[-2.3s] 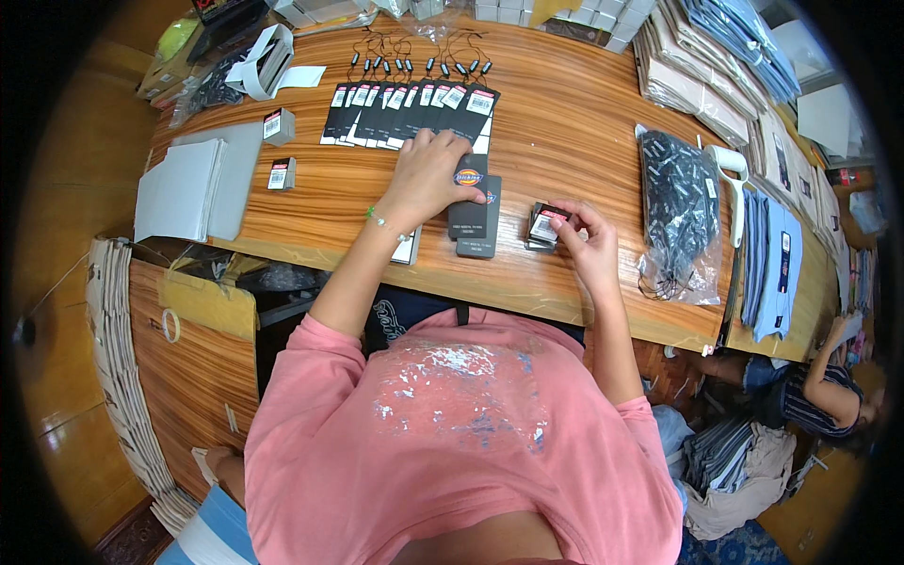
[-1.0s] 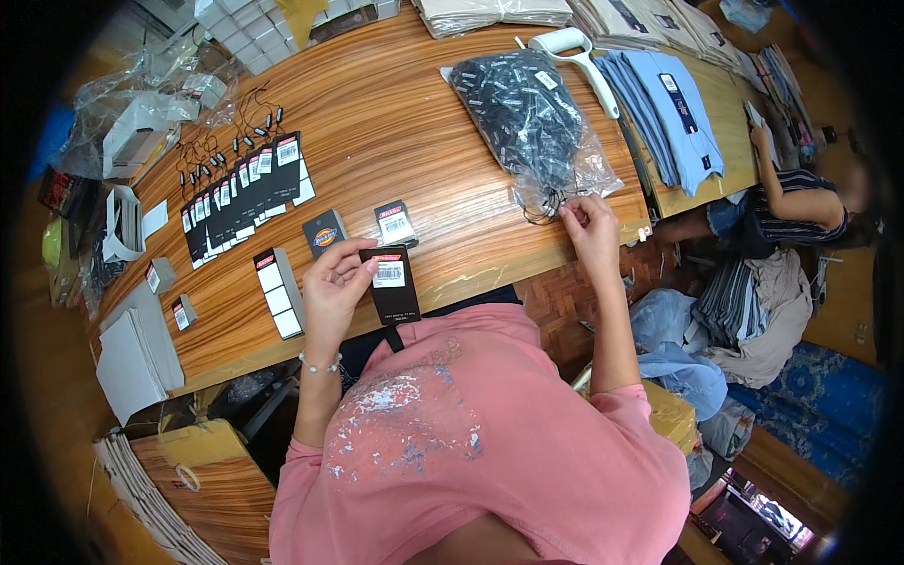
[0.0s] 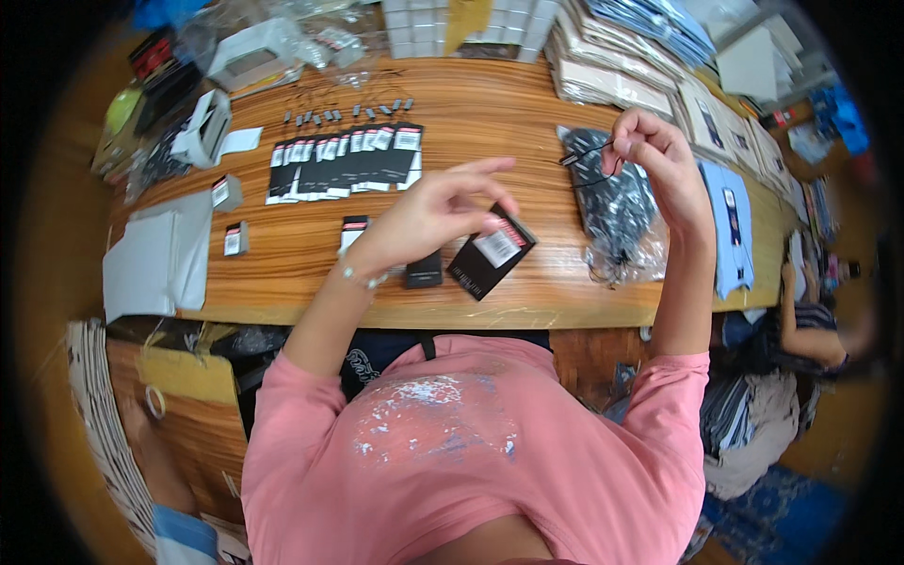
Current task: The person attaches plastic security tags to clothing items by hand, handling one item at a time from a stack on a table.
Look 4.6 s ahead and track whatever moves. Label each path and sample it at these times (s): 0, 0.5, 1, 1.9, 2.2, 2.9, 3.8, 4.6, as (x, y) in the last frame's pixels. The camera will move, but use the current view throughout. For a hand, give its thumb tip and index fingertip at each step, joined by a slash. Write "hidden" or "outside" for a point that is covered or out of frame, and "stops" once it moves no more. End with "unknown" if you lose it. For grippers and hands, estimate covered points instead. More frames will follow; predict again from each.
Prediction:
black logo hang tag: (487, 257) (450, 279) (408, 264) (420, 239) (409, 201) (406, 180) (423, 197) (428, 176)
small barcode tag: (499, 242) (462, 263) (420, 247) (434, 223) (417, 184) (409, 169) (428, 175) (431, 171)
black string with plastic seal: (586, 154) (494, 193) (499, 183) (481, 209) (478, 194) (445, 156) hidden hidden
left hand: (497, 224)/(508, 214) (463, 243)/(479, 226) (421, 233)/(436, 215) (438, 210)/(450, 195) (413, 177)/(415, 157) (399, 162)/(400, 143) (419, 172)/(422, 150) (421, 189)/(425, 166)
right hand: (622, 143)/(617, 150) (528, 133)/(532, 141) (541, 170)/(540, 175) (459, 192)/(458, 201) (465, 159)/(457, 163) (448, 158)/(445, 165) (443, 172)/(450, 178) (438, 181)/(442, 196)

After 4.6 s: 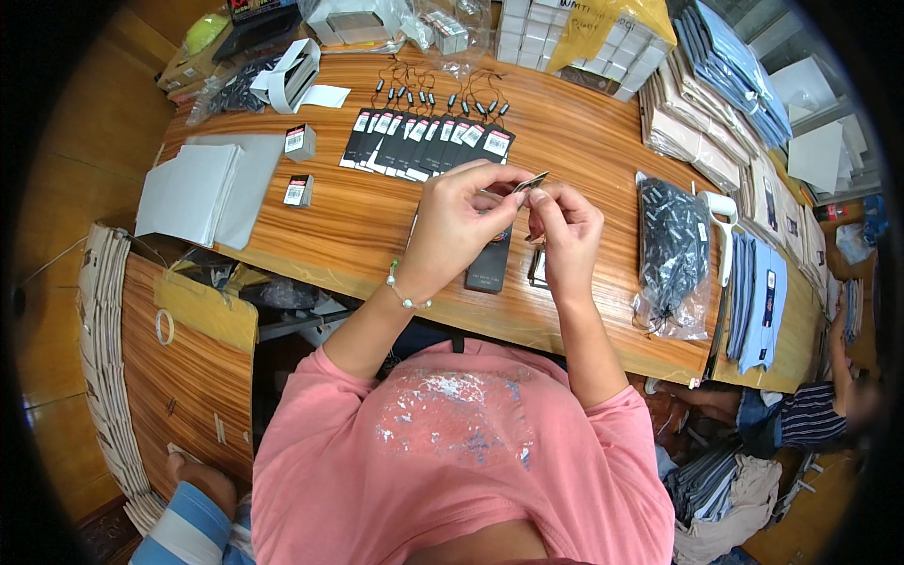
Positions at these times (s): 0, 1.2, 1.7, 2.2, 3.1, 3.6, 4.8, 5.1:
black logo hang tag: (527, 186) (531, 181) (521, 220) (535, 220) (566, 221) (501, 231) (507, 258) (508, 250)
small barcode tag: (531, 184) (535, 180) (528, 211) hidden hidden hidden hidden hidden
black string with plastic seal: hidden hidden hidden hidden (585, 222) (542, 198) (528, 256) (528, 250)
long white label tag: (419, 264) (419, 264) (419, 264) (419, 264) (419, 264) (418, 242) (525, 216) (532, 208)
left hand: (517, 197)/(526, 177) (519, 190)/(529, 169) (527, 207)/(538, 192) (524, 222)/(546, 209) (438, 221)/(438, 176) (424, 233)/(429, 191) (510, 234)/(512, 214) (510, 227)/(520, 210)
right hand: (532, 194)/(531, 209) (538, 193)/(525, 195) (540, 207)/(546, 192) (556, 203)/(548, 200) (614, 166)/(612, 152) (565, 179)/(560, 161) (537, 220)/(550, 184) (545, 212)/(554, 177)

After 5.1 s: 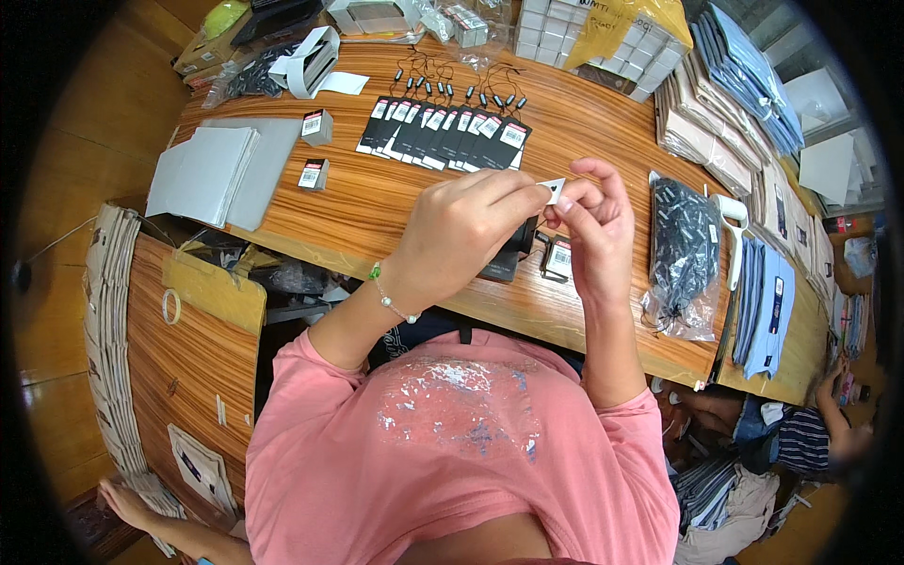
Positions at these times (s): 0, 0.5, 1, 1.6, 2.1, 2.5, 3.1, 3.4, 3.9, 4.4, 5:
black logo hang tag: (523, 236) (505, 247) (540, 217) (530, 178) (512, 219) (527, 201) (514, 246) (512, 246) (531, 217) (547, 220) (542, 232)
small barcode tag: hidden hidden hidden hidden (527, 192) (525, 198) (522, 208) (523, 207) (535, 213) hidden hidden
black string with plastic seal: (542, 237) (533, 233) (591, 179) (569, 157) (600, 173) (613, 159) (592, 183) (586, 197) (563, 199) (542, 173) (549, 190)
long white label tag: (551, 191) (490, 141) (548, 192) (547, 169) (558, 215) (562, 198) (545, 259) (570, 213) hidden hidden hidden
left hand: (527, 213)/(537, 196) (527, 208)/(547, 193) (535, 200)/(547, 183) (571, 224)/(556, 123) (544, 209)/(545, 183) (535, 207)/(525, 192) (552, 225)/(547, 194) (546, 237)/(546, 207) (535, 193)/(539, 185) (541, 183)/(544, 154) (544, 192)/(550, 173)
right hand: (561, 200)/(571, 167) (567, 192)/(554, 186) (642, 154)/(636, 153) (647, 135)/(638, 128) (664, 145)/(658, 140) (637, 147)/(631, 147) (659, 156)/(650, 146) (664, 163)/(656, 152) (599, 191)/(603, 172) (568, 205)/(584, 175) (567, 215)/(586, 184)

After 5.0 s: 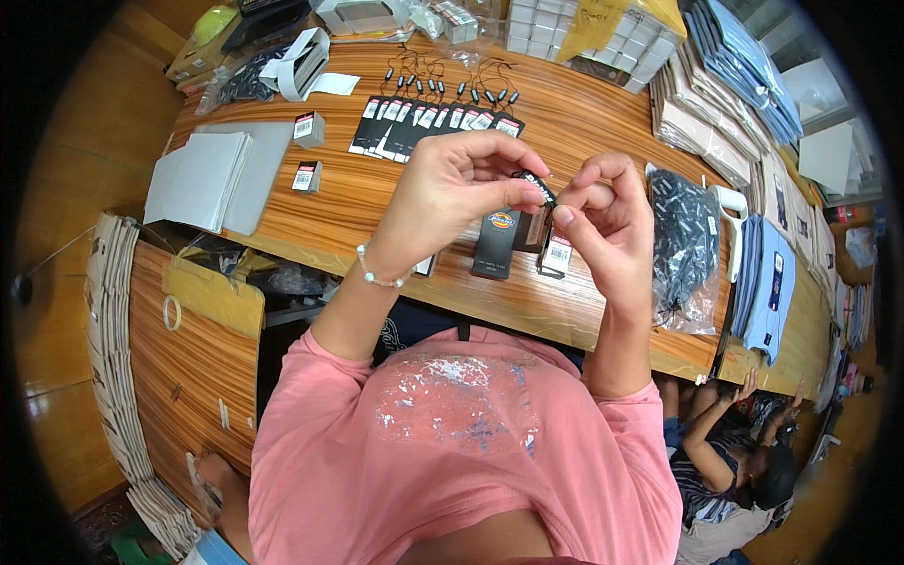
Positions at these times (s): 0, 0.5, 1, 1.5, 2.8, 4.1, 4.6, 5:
black logo hang tag: (531, 230) (520, 245) (537, 274) (529, 283) (546, 285) (530, 254) (519, 142) (521, 150)
small barcode tag: hidden (528, 245) hidden hidden (551, 285) (531, 250) (532, 121) (525, 128)
black string with plastic seal: (537, 188) (543, 208) (546, 233) (546, 245) (563, 243) (560, 194) (582, 80) (553, 89)
left hand: (532, 190)/(537, 170) (536, 207)/(544, 192) (546, 238)/(548, 215) (545, 255)/(551, 230) (563, 242)/(562, 224) (543, 166)/(548, 120) (534, 129)/(541, 88) (525, 137)/(525, 115)
right hand: (557, 212)/(575, 180) (562, 229)/(582, 197) (559, 252)/(569, 225) (562, 268)/(566, 244) (575, 261)/(581, 245) (567, 196)/(560, 186) (604, 50)/(593, 37) (577, 44)/(571, 30)

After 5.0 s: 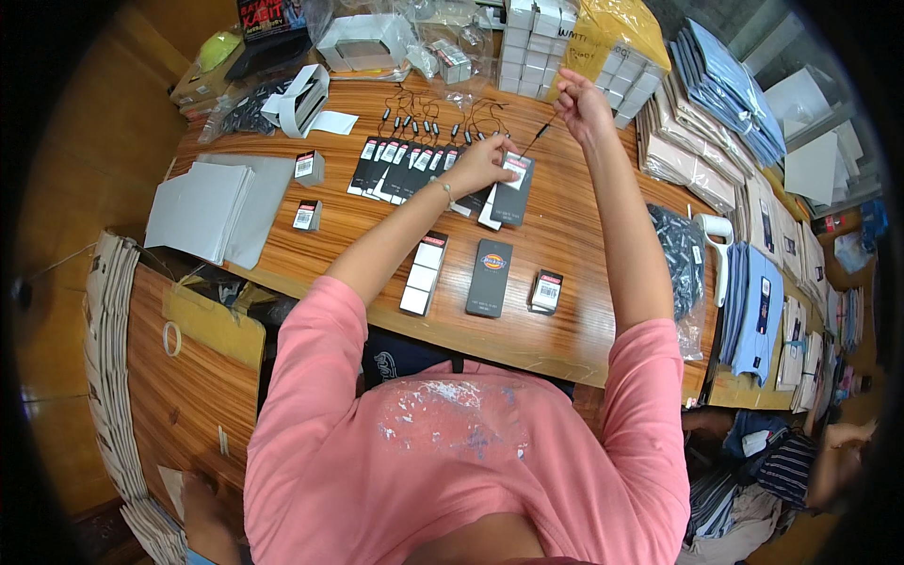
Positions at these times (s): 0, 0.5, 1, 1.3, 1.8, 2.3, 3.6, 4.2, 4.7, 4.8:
black string with plastic seal: (542, 130) (538, 138) (535, 147) stops
black logo hang tag: (489, 277) (489, 277) (489, 277) (489, 277) (489, 277) (489, 277) (490, 282) (519, 308) (516, 326) (516, 327)
small barcode tag: (547, 291) (547, 291) (547, 291) (547, 291) (547, 291) (547, 291) (523, 284) (514, 299) (514, 317) (515, 319)
left hand: (515, 178)/(515, 156) (513, 184)/(510, 160) (486, 179)/(491, 155) (483, 171)/(486, 142) (335, 406)/(363, 393) (294, 195)/(325, 175) (497, 266)/(502, 246) (513, 292)/(514, 267) (512, 310)/(516, 287) (512, 310)/(518, 288)
right hand: (565, 84)/(559, 69) (554, 99)/(548, 88) (522, 174)/(526, 156) (527, 176)/(534, 156) (469, 508)/(430, 499) outside (529, 282)/(531, 256) (673, 334)/(674, 330) (720, 316)/(712, 316) (729, 308)/(720, 308)

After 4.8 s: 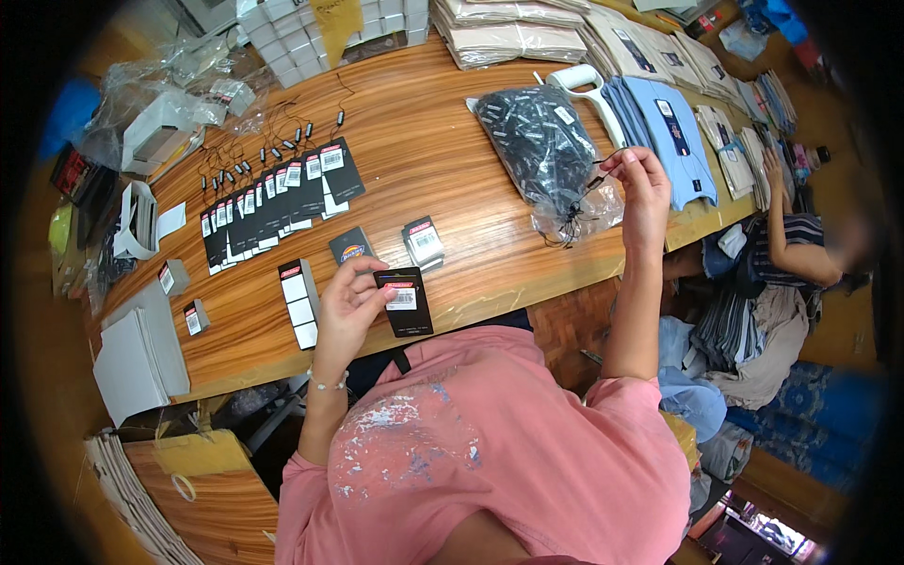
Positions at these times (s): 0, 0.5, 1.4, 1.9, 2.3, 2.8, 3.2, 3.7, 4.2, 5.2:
black logo hang tag: (405, 304) (449, 252) (359, 238) (330, 229) (338, 235) (334, 210) (339, 205) (346, 204) (340, 218) (352, 221)
small barcode tag: (401, 295) (457, 241) (365, 223) (338, 215) (345, 218) (342, 203) (348, 200) (354, 201) (348, 215) (360, 219)
black string with plastic seal: (595, 181) (481, 141) (413, 136) (365, 206) hidden hidden hidden hidden hidden hidden
left hand: (391, 291)/(384, 266) (450, 234)/(457, 215) (358, 226)/(349, 203) (333, 219)/(309, 191) (340, 222)/(321, 195) (343, 224)/(331, 198) (342, 226)/(331, 200) (345, 228)/(338, 197) (348, 227)/(336, 195) (349, 242)/(346, 214)
right hand: (627, 152)/(617, 157) (509, 88)/(492, 99) (409, 142)/(396, 143) (367, 214)/(375, 215) (357, 212)/(367, 214) (357, 211)/(374, 213) (356, 202)/(374, 204) (373, 204)/(387, 208) (372, 209)/(379, 209) (368, 226)/(392, 218)

